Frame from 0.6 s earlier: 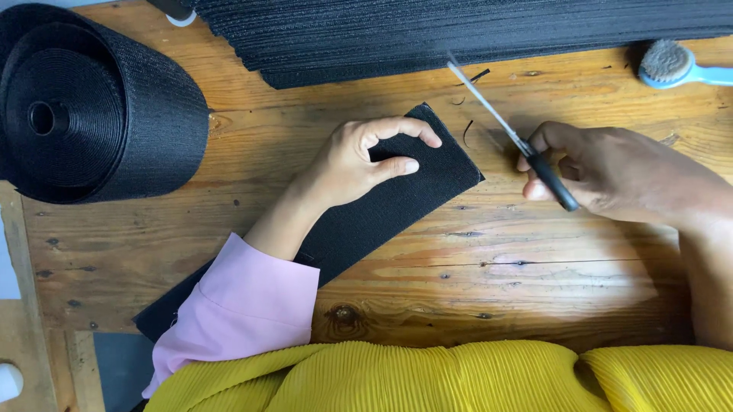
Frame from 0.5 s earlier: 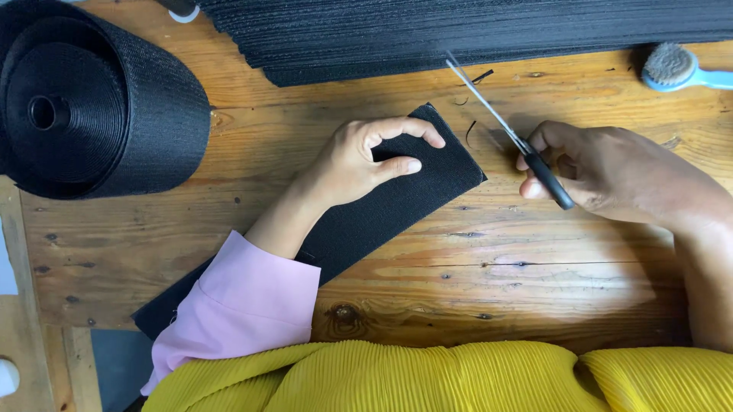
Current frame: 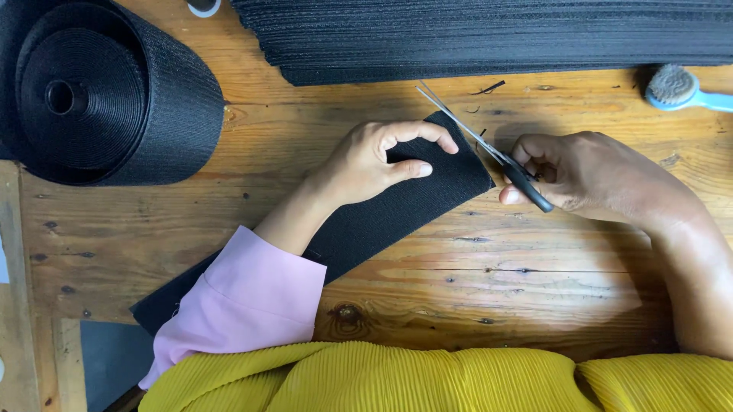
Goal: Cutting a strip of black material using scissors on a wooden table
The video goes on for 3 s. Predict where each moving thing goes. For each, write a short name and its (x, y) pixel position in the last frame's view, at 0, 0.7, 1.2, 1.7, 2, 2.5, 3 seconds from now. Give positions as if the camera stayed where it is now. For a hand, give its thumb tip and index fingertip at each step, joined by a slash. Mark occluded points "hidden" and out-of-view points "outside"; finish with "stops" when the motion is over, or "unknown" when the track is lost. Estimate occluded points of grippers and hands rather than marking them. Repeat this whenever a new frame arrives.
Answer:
black-handled scissors: (499, 158) (502, 152) (499, 152) (500, 153) (496, 153) (488, 154) (482, 151)
right hand: (501, 201)/(527, 191) (508, 189)/(513, 184) (506, 182)/(516, 186) (504, 188)/(518, 188) (498, 189)/(521, 187) (489, 197)/(524, 184) (485, 194)/(522, 174)

